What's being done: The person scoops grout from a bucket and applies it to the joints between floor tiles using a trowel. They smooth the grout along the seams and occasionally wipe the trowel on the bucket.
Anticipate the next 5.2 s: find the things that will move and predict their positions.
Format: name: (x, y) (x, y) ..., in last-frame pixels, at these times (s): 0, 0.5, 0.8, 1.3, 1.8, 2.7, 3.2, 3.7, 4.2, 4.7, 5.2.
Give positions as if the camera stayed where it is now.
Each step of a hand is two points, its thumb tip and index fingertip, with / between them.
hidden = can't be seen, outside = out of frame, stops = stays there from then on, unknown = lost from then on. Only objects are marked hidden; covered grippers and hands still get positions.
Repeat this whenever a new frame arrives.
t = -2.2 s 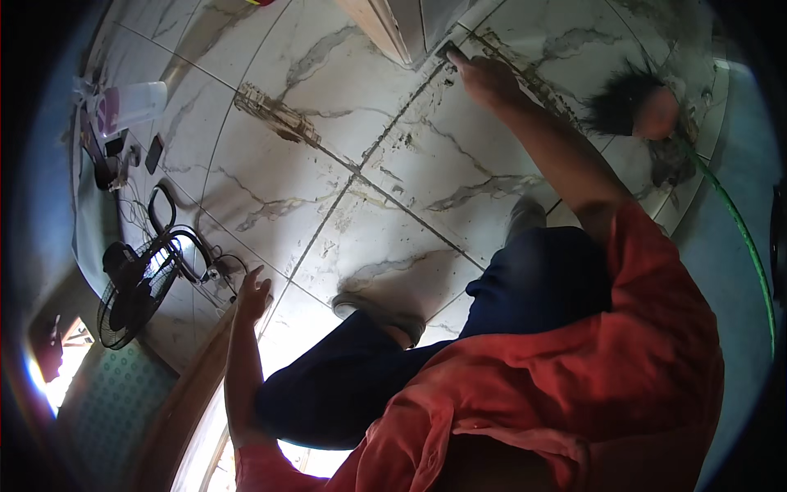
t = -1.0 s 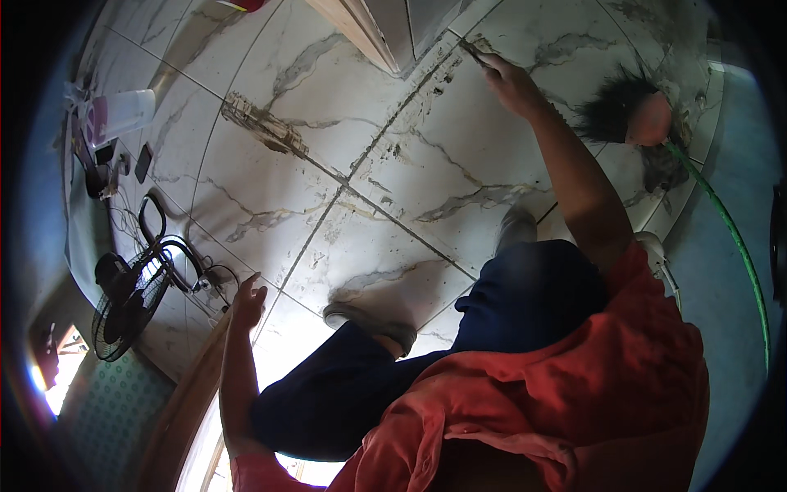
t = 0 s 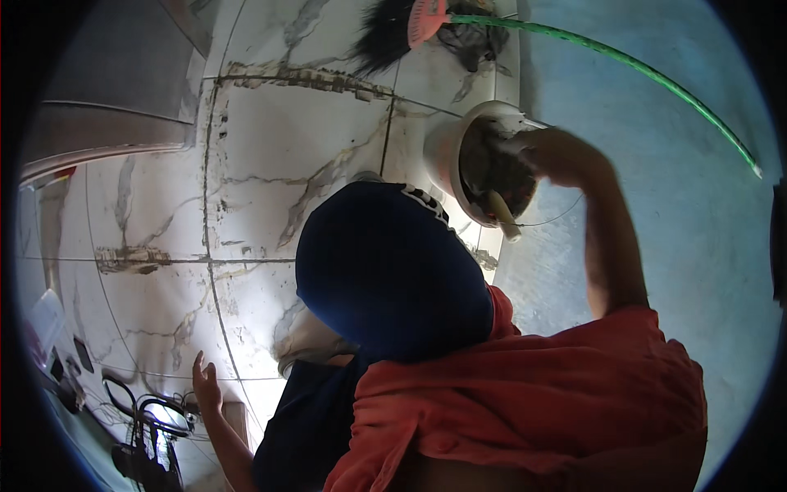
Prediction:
small putty knife: (502, 144) (504, 150) (505, 153) (506, 157) (422, 130) (235, 104) (225, 106) (233, 99) (224, 83) (222, 105) (224, 115)
left hand: (210, 365)/(200, 351) (213, 380)/(202, 367) (204, 361)/(194, 345) (209, 360)/(198, 345) (209, 362)/(196, 349) (213, 385)/(200, 374) (221, 395)/(208, 384) (219, 397)/(206, 387) (221, 397)/(208, 387) (214, 394)/(200, 384) (218, 392)/(204, 381)
right hand: (527, 160)/(506, 143) (466, 164)/(461, 154) (471, 149)/(466, 157) (505, 150)/(497, 152) (485, 174)/(478, 180) (257, 112)/(242, 100) (250, 113)/(230, 107) (255, 101)/(239, 99) (248, 85)/(230, 82) (246, 106)/(229, 104) (240, 114)/(231, 113)

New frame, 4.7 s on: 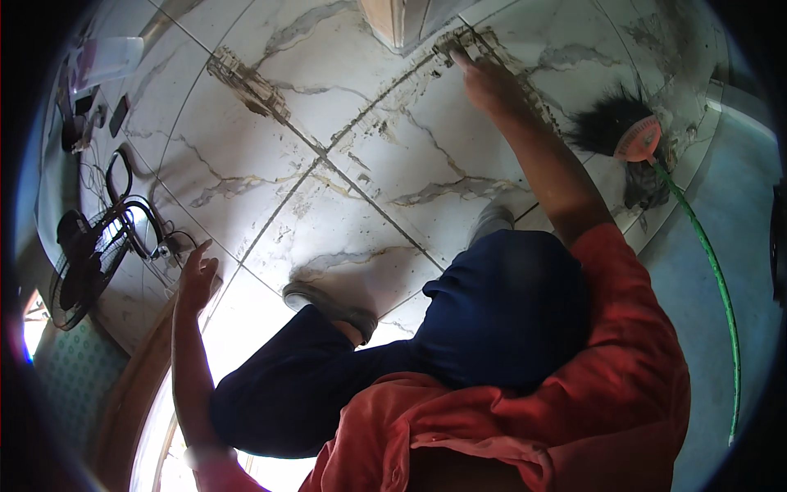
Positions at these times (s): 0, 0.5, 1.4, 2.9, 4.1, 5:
small putty knife: (451, 50) (449, 61) (463, 69) (402, 89) (387, 92) (408, 89)
right hand: (471, 72)/(456, 56) (465, 75)/(455, 64) (487, 86)/(472, 76) (420, 118)/(408, 102) (406, 114)/(394, 99) (424, 110)/(410, 93)

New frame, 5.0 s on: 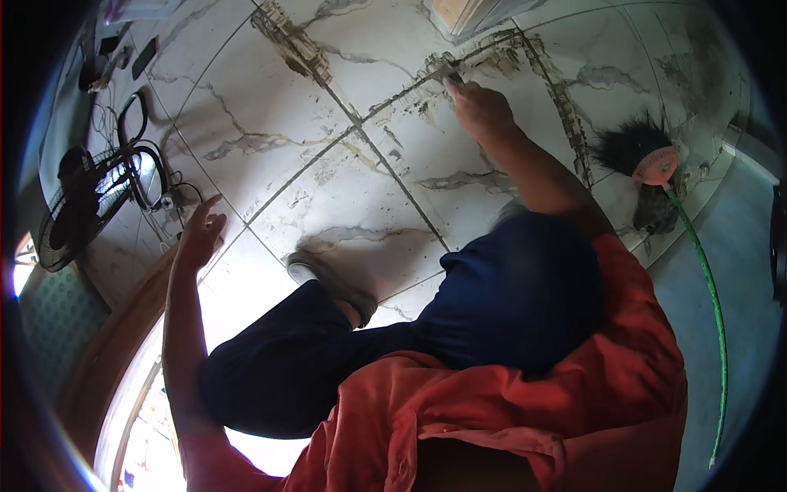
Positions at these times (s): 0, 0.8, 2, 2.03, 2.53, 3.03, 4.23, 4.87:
small putty knife: (450, 77) (469, 60) (501, 32) (504, 34) (523, 52) (485, 43) (441, 81) (433, 104)
left hand: (222, 218)/(218, 197) (221, 210)/(220, 189) (222, 212)/(220, 190) (223, 210)/(220, 188) (219, 210)/(217, 188) (217, 216)/(215, 194) (216, 220)/(212, 200) (169, 261)/(166, 244)
right hand: (463, 100)/(451, 82) (483, 91)/(472, 70) (522, 50)/(503, 36) (523, 52)/(506, 38) (538, 61)/(522, 45) (509, 63)/(493, 47) (457, 91)/(445, 76) (449, 117)/(437, 101)

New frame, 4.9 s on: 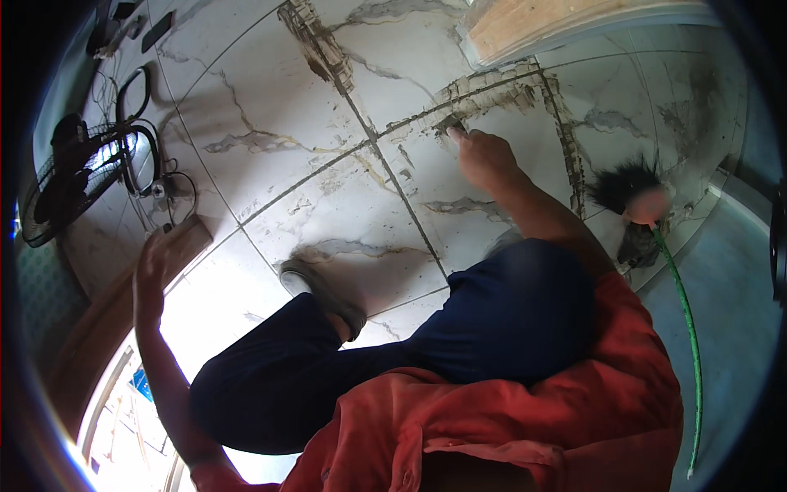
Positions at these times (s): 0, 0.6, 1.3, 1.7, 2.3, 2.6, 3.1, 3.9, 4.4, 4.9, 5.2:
small putty knife: (453, 127) (448, 129) (429, 135) (425, 139) (447, 128) (401, 126) (392, 129) (402, 129) (413, 140) (442, 126) (451, 127)
left hand: (163, 253)/(160, 234) (179, 368)/(148, 326) (178, 351)/(143, 290) (182, 341)/(145, 282) (191, 342)/(148, 282) (196, 350)/(150, 294) (193, 361)/(148, 308) (194, 354)/(149, 298) (193, 345)/(150, 282) (192, 342)/(154, 276) (197, 338)/(153, 274)
right hand: (467, 143)/(456, 125) (457, 157)/(451, 134) (439, 152)/(432, 135) (437, 162)/(430, 140) (458, 148)/(452, 130) (416, 148)/(407, 131) (413, 150)/(399, 130) (410, 161)/(405, 138) (423, 165)/(418, 145) (453, 148)/(447, 129) (463, 141)/(453, 122)

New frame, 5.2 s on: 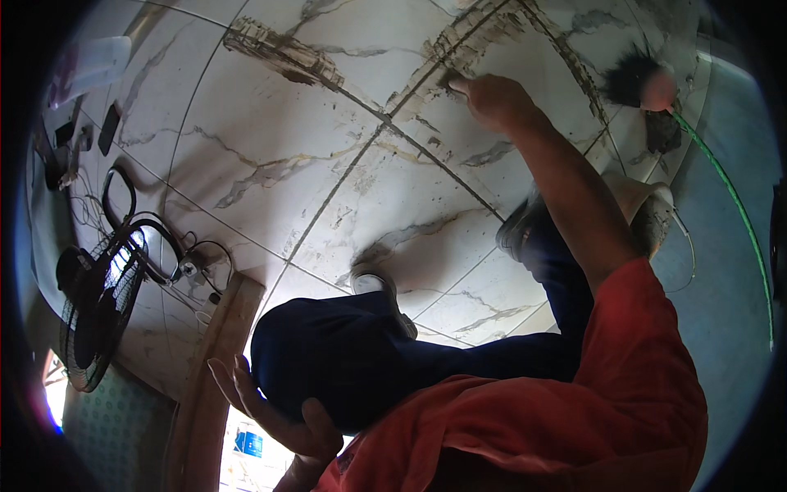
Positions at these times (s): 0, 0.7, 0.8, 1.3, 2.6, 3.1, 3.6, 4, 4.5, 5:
small putty knife: (453, 81) (471, 68) (468, 55) (445, 37) (559, 62) (702, 378) (667, 423) (630, 438) (613, 441) (630, 433)
grout bucket with wire handle: (641, 214) (641, 214) (641, 214) (641, 214) (641, 214) (641, 214) (641, 214) (640, 231) (631, 215) (629, 173)
left hand: (312, 404)/(234, 365) (310, 401)/(234, 363) (309, 403)/(234, 365) (310, 399)/(236, 359) (305, 372)/(230, 333) (424, 301)/(437, 239) (658, 303)/(672, 258) (678, 292)/(671, 267) (676, 247)/(670, 241) (710, 233)/(703, 227)
right hand: (470, 90)/(451, 76) (486, 78)/(471, 64) (486, 71)/(470, 57) (476, 59)/(454, 46) (581, 82)/(564, 68) (685, 403)/(701, 380) (649, 432)/(665, 419) (615, 452)/(629, 437) (597, 449)/(609, 438) (614, 441)/(630, 432)

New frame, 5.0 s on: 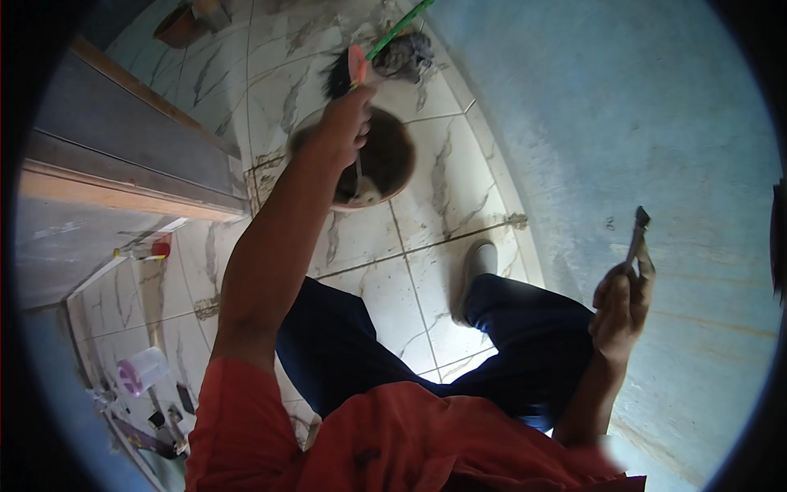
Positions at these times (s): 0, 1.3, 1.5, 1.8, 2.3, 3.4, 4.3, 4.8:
small putty knife: (637, 236) hidden hidden hidden (277, 176) (320, 113) (383, 136) (389, 135)
grout bucket with wire handle: (353, 156) (289, 183) stops
left hand: (374, 91)/(359, 106) (242, 253)/(240, 249) (238, 274)/(237, 268) (233, 282)/(235, 277) (233, 290)/(234, 283) (235, 292)/(238, 287) (288, 360)/(283, 356) (285, 357)/(280, 354)
right hand: (626, 271)/(639, 234) (300, 164)/(301, 167) (298, 169)/(297, 171) (300, 179)/(300, 178) (283, 167)/(285, 174) (335, 108)/(326, 109) (386, 151)/(382, 135) (396, 149)/(389, 135)

